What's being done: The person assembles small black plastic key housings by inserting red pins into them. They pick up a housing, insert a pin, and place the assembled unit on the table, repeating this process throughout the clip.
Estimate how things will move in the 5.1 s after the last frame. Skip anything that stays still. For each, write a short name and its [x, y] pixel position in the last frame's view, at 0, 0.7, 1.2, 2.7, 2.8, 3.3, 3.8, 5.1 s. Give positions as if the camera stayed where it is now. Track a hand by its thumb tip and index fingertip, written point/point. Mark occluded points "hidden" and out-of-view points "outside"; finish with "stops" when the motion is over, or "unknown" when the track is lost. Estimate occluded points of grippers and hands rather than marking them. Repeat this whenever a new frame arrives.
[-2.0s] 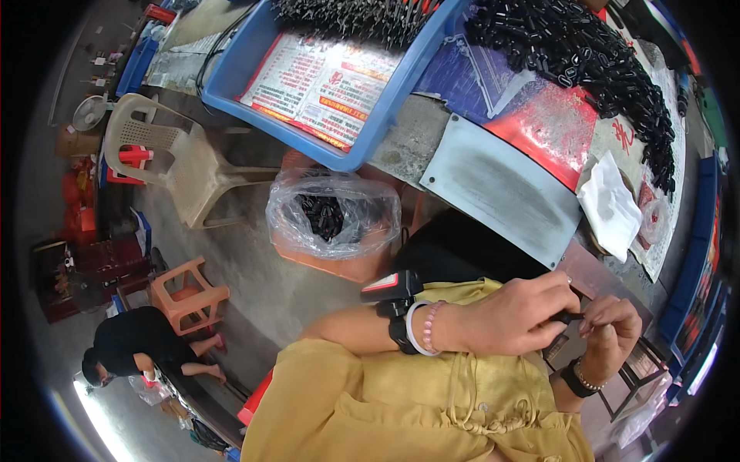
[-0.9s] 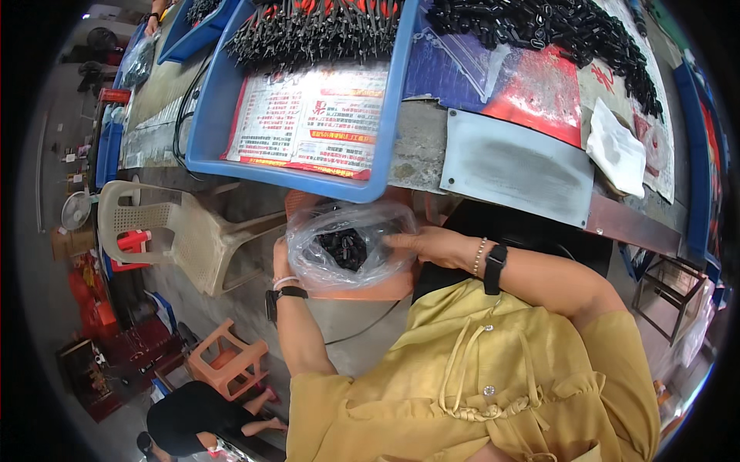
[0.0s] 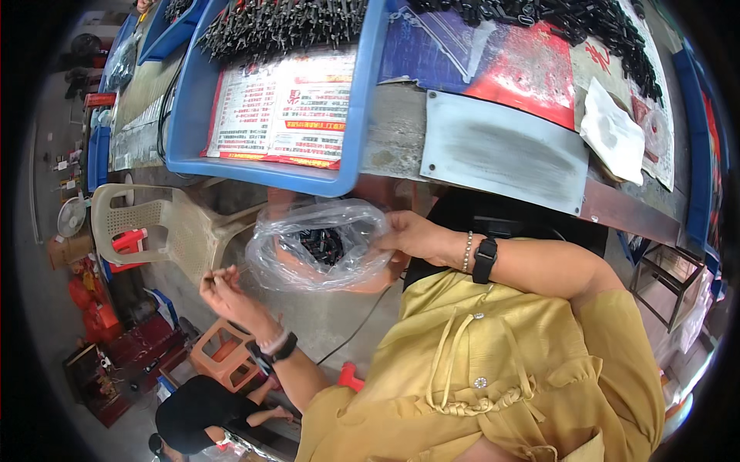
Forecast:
black plastic key housing: hidden [531, 275] [603, 197] [601, 271] [603, 270] hidden hidden hidden
clear plastic bag of black parts: [320, 245] [336, 238] stops
left hand: [220, 277]/[213, 269] [528, 289]/[541, 262] [605, 218]/[609, 179] [601, 283]/[604, 270] [602, 283]/[604, 271] [611, 273]/[609, 259] [576, 300]/[575, 289] [578, 302]/[576, 287]
right hand: [372, 246]/[369, 240] [576, 245]/[565, 232] [669, 164]/[670, 157] [655, 126]/[654, 116] [657, 126]/[654, 121] [655, 126]/[653, 123] [668, 121]/[665, 115] [674, 148]/[675, 149]

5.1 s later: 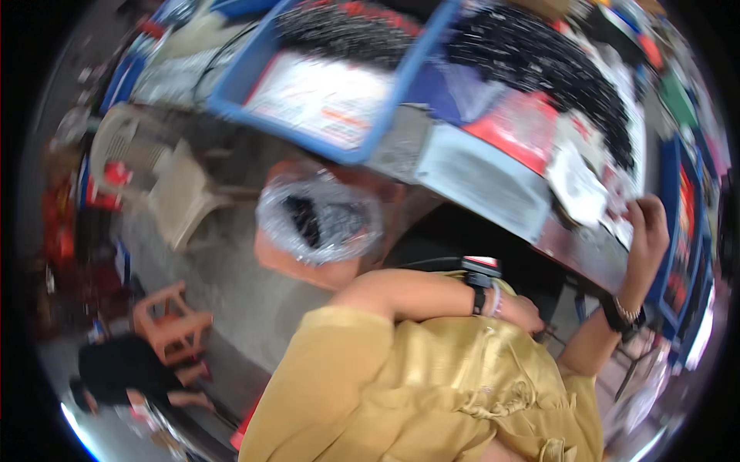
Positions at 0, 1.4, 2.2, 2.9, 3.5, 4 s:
black plastic key housing: hidden [565, 242] [577, 189] [582, 251] [580, 253] [579, 269]
left hand: [526, 343]/[526, 331] [560, 249]/[564, 232] [567, 192]/[583, 181] [571, 248]/[568, 233] [567, 256]/[562, 240] [568, 282]/[577, 250]
right hand: [634, 205]/[635, 206] [590, 241]/[588, 236] [600, 253]/[599, 246] [597, 252]/[593, 245] [591, 261]/[599, 254] [584, 273]/[597, 266]

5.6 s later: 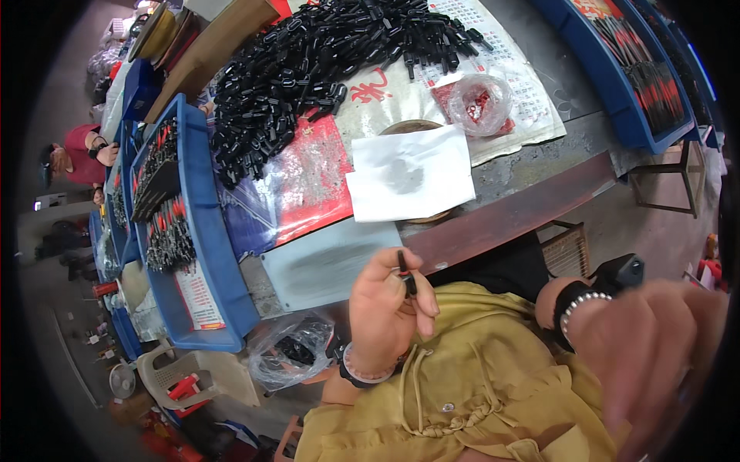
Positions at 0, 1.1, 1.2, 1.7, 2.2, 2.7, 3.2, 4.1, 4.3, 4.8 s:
black plastic key housing: [336, 94] [337, 93] [339, 95] [362, 145] [406, 244] [434, 274] [433, 289] [434, 284] stops
left hand: [387, 278]/[407, 255] [338, 102]/[331, 93] [343, 97]/[329, 93] [295, 97]/[289, 106] [382, 236]/[394, 207] [418, 280]/[426, 256] [426, 297]/[439, 286] stops
right hand: [655, 412]/[664, 417] [589, 253]/[595, 241] [541, 258]/[543, 250] [486, 260]/[484, 249] [429, 275]/[426, 241] [458, 271]/[454, 264] [492, 95]/[490, 82] [498, 95]/[498, 77] [502, 107]/[501, 94] [483, 117]/[488, 113]

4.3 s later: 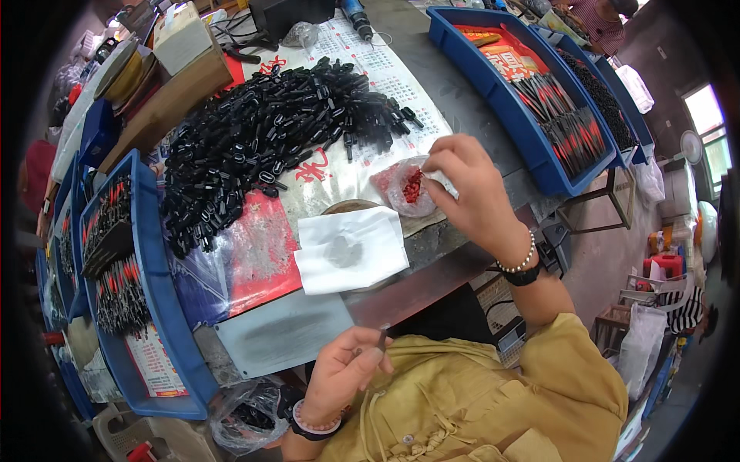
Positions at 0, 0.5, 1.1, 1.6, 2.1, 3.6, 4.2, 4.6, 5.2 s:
black plastic key housing: [383, 341] [386, 342] [385, 337] [363, 297] [341, 253] [382, 333] [400, 331] [402, 328] [390, 325]
tiny red pin: hidden hidden hidden hidden hidden hidden [408, 317] [407, 318] [390, 317]
left hand: [377, 348]/[385, 341] [381, 351]/[389, 341] [380, 346]/[388, 338] [352, 325]/[347, 304] [338, 266]/[339, 252] [383, 340]/[362, 337] [409, 338]/[387, 315] [408, 339]/[391, 318] [383, 341]/[372, 314]
right hand: [430, 183]/[430, 170] [413, 190]/[418, 186] [425, 179]/[418, 166] [431, 198]/[425, 190] [442, 252]/[435, 248] [395, 324]/[395, 314] [407, 323]/[418, 315] [407, 324]/[415, 315] [405, 325]/[406, 313]

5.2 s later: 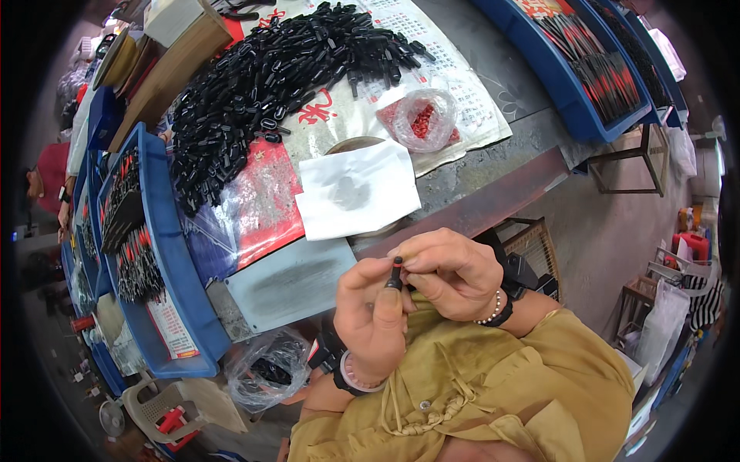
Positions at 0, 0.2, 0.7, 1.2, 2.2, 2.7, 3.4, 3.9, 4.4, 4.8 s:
black plastic key housing: [395, 275] [400, 275] [397, 276] [383, 271] [291, 264] hidden hidden hidden hidden hidden
black plastic key housing: [273, 136] [273, 136] [273, 136] [273, 136] [273, 136] [268, 140] [392, 246] [349, 272] [343, 286] [345, 277]
left hand: [387, 293]/[377, 261] [391, 291]/[382, 260] [383, 288]/[375, 270] [369, 281]/[368, 268] [265, 244]/[298, 233] [268, 145]/[263, 136] [374, 271]/[360, 240] [331, 268]/[342, 256] [338, 285]/[350, 262] [329, 279]/[351, 270]
right hand: [412, 275]/[412, 262] [416, 273]/[416, 261] [405, 279]/[404, 270] [399, 276]/[393, 270] [430, 239]/[417, 235] [451, 245]/[443, 245] [408, 256]/[399, 231] [393, 263]/[390, 243] [429, 124]/[435, 119] [436, 113]/[441, 105]

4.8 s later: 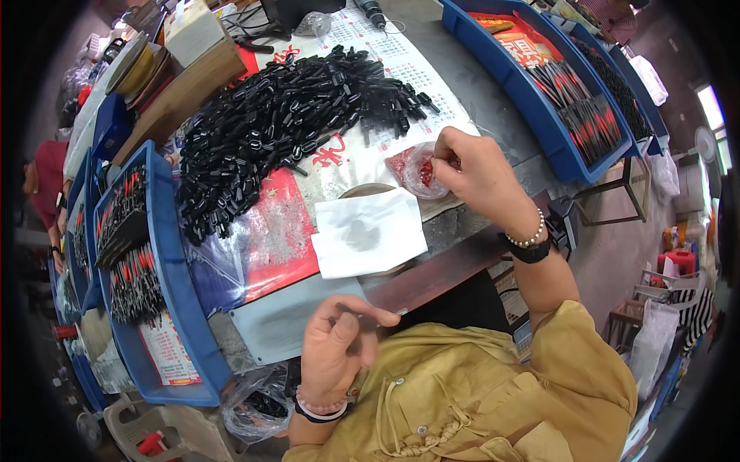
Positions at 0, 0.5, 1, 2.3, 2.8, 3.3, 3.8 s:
black plastic key housing: [358, 312] [361, 301] [328, 272] [402, 291] [391, 307] stops
left hand: [345, 314]/[364, 306] [361, 313]/[366, 287] [331, 285]/[328, 263] [395, 304]/[390, 285] [388, 320]/[373, 306] stops
right hand: [440, 163]/[445, 156] [432, 163]/[436, 158] [439, 153]/[437, 155] [415, 266]/[402, 264] [406, 287]/[404, 283] [405, 275]/[400, 274] [403, 298]/[399, 290]

